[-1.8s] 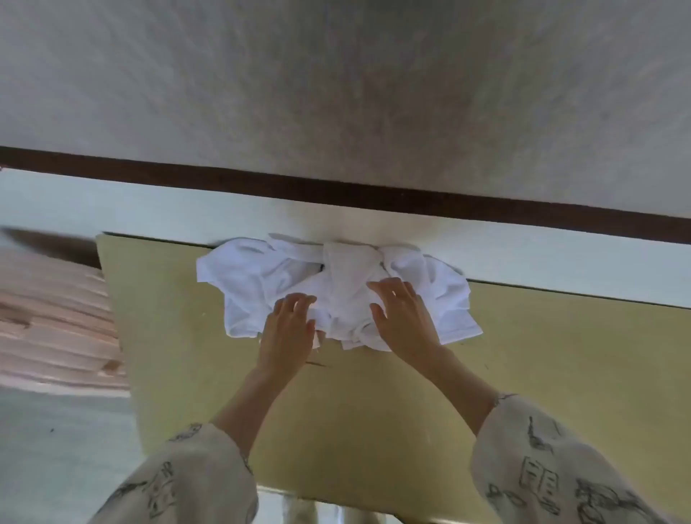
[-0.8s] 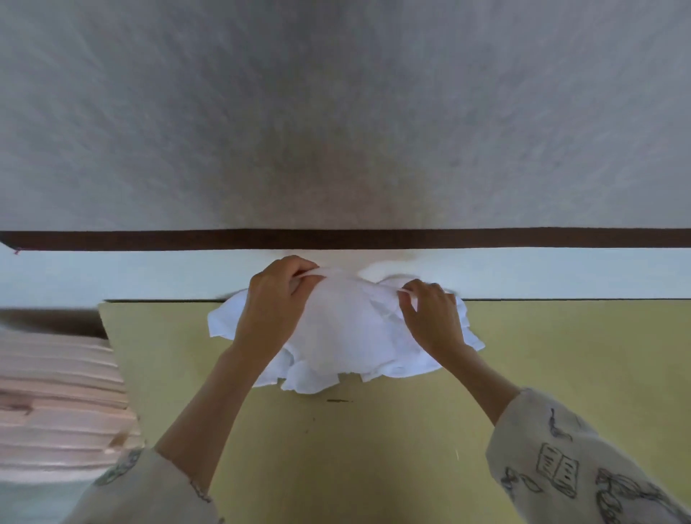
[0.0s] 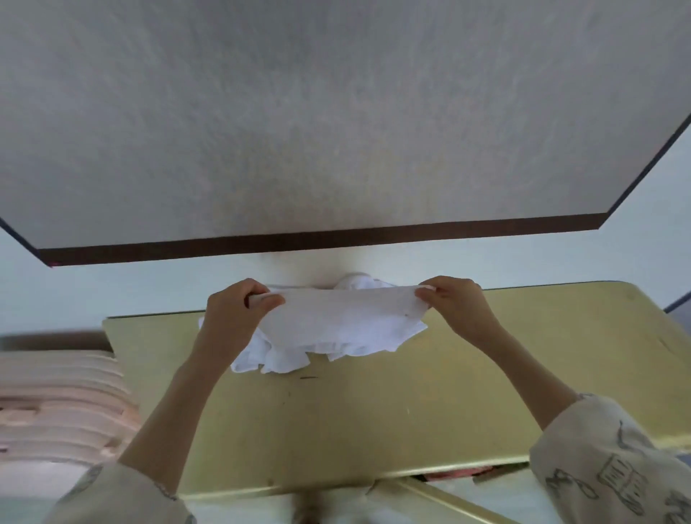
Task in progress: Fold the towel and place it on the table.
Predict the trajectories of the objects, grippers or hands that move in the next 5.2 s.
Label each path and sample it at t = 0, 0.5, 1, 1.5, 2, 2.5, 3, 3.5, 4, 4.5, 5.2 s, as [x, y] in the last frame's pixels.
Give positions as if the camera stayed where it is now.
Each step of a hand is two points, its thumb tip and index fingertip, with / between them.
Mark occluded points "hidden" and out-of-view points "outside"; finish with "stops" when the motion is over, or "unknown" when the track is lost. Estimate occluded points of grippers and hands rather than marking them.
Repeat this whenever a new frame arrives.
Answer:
small white towel: [341, 316] [360, 390] [358, 387] [356, 392] [357, 392] [357, 391] [357, 391] [357, 394] [362, 409] [351, 437] [355, 432]
left hand: [280, 294]/[272, 301] [290, 349]/[286, 349] [303, 395]/[302, 396] [300, 417]/[300, 410] [299, 420]/[297, 413] [350, 417]/[349, 416] [348, 418]/[346, 423] [347, 422]/[345, 424] [356, 423]/[371, 414] [327, 409]/[320, 416] [315, 403]/[312, 403]
right hand: [420, 292]/[414, 298] [421, 335]/[416, 334] [410, 380]/[409, 385] [419, 410]/[414, 405] [418, 414]/[418, 399] [374, 414]/[377, 417] [385, 418]/[382, 420] [391, 425]/[383, 423] [403, 402]/[395, 398] [375, 425]/[368, 417] [385, 424]/[388, 400]

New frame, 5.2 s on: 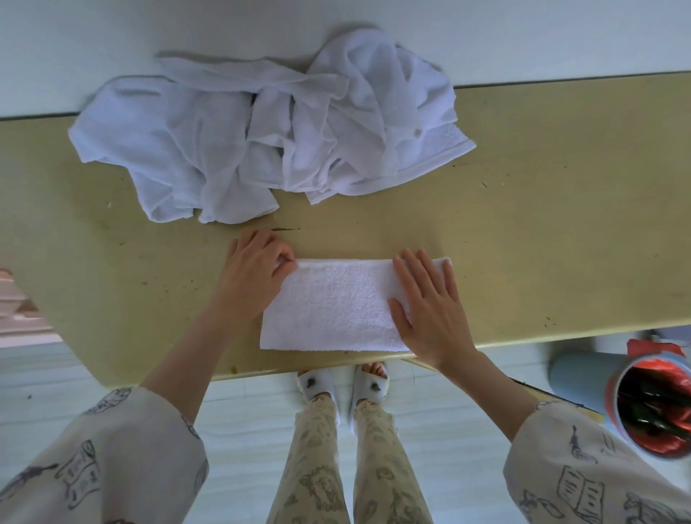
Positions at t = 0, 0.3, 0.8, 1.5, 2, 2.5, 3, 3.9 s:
small white towel: [351, 305] [351, 303] [350, 302] [347, 298] [342, 294] [394, 289] [394, 284] [403, 290]
left hand: [289, 263]/[285, 263] [283, 254]/[281, 258] [332, 287]/[331, 261] [269, 285]/[248, 286] [266, 280]/[267, 282] [377, 261]/[367, 255] [428, 272]/[423, 260] [393, 325]/[394, 272]
right hand: [395, 294]/[401, 259] [401, 287]/[409, 258] [354, 290]/[360, 261] [343, 299]/[349, 261] [329, 304]/[340, 259] [434, 288]/[420, 279] [450, 297]/[432, 291] [446, 305]/[443, 308]

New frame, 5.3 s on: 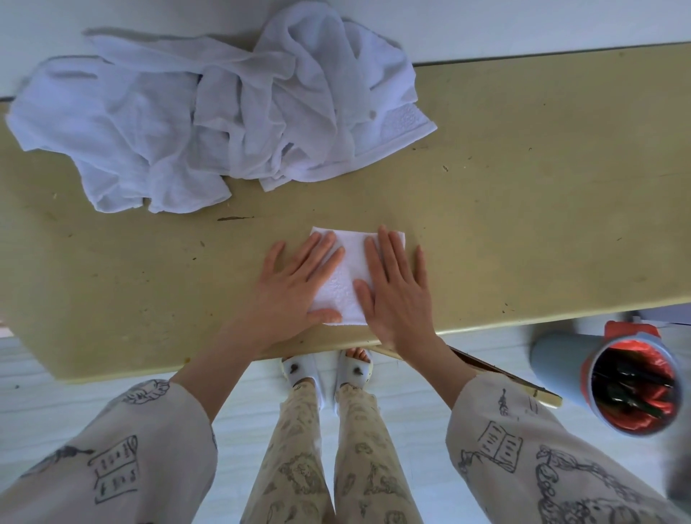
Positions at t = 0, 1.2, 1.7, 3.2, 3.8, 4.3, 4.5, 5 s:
small white towel: [352, 276] [341, 294] [276, 304] hidden hidden outside outside outside
left hand: [341, 310]/[335, 249] [313, 272]/[292, 264] [246, 332]/[235, 334] unknown
right hand: [359, 279]/[373, 245] [356, 270]/[379, 261] [278, 299]/[291, 293] unknown

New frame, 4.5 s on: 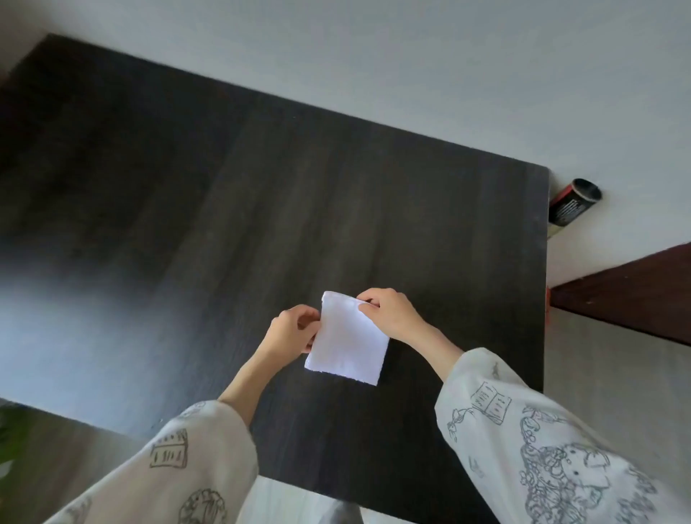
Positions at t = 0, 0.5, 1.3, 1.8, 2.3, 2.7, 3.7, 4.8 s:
small white towel: [348, 340] [361, 333] hidden hidden hidden hidden hidden hidden
left hand: [316, 321]/[320, 319] [347, 313]/[350, 304] outside outside outside unknown
right hand: [361, 302]/[356, 297] [424, 320]/[416, 310] outside outside unknown

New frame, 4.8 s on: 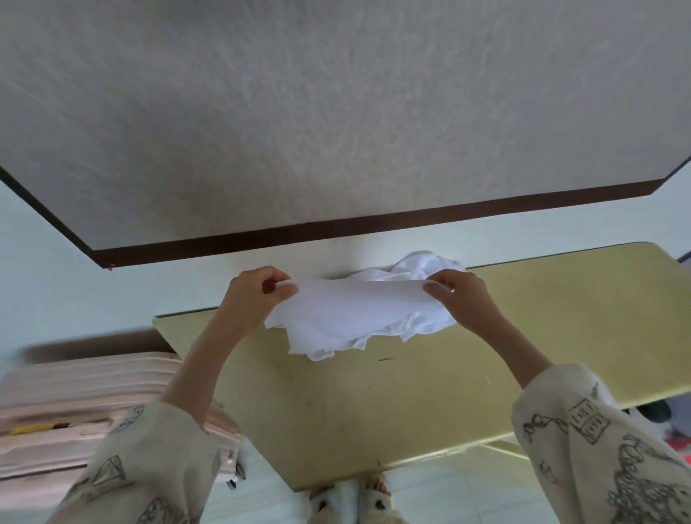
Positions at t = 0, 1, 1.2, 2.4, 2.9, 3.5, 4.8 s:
small white towel: [351, 308] [360, 365] [360, 370] [360, 371] [360, 371] [359, 374] [360, 387]
left hand: [294, 284]/[292, 282] [307, 377]/[309, 376] [308, 390]/[306, 388] [340, 396]/[342, 399] [345, 399]/[345, 399] [348, 405]/[344, 408] [344, 389]/[350, 366]
right hand: [427, 283]/[424, 285] [418, 372]/[415, 373] [416, 391]/[417, 379] [383, 404]/[384, 396] [381, 390]/[384, 397] [392, 406]/[389, 404] [363, 380]/[365, 362]

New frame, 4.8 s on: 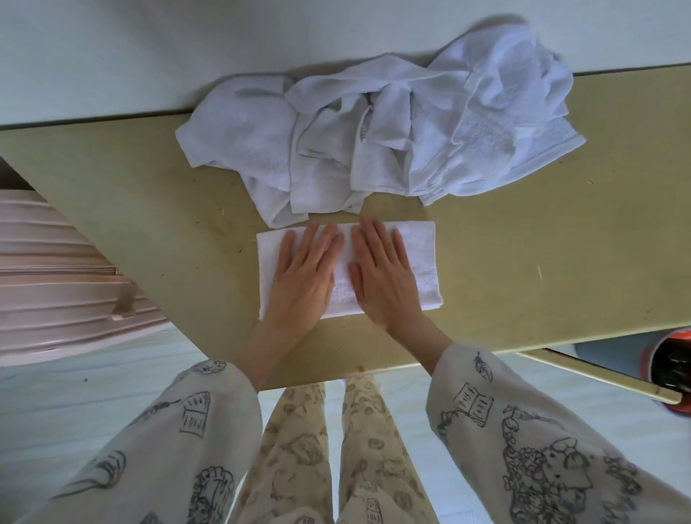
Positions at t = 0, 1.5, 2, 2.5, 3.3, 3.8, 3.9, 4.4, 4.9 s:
small white towel: [348, 269] [345, 288] [344, 286] [403, 285] [399, 277] [406, 279] [406, 280] [405, 279] [395, 278]
left hand: [323, 269]/[335, 237] [292, 287]/[279, 281] [270, 286]/[270, 280] [396, 267]/[395, 262] [428, 268]/[430, 263] [386, 265]/[398, 259] [387, 264]/[395, 256] [380, 290]/[386, 261] [389, 309]/[392, 266]
right hand: [354, 261]/[359, 232] [338, 279]/[345, 244] [335, 279]/[344, 243] [457, 272]/[440, 271] [444, 282]/[433, 282] [441, 275]/[440, 275] [442, 277]/[442, 277] [442, 274]/[439, 272] [413, 269]/[417, 243]

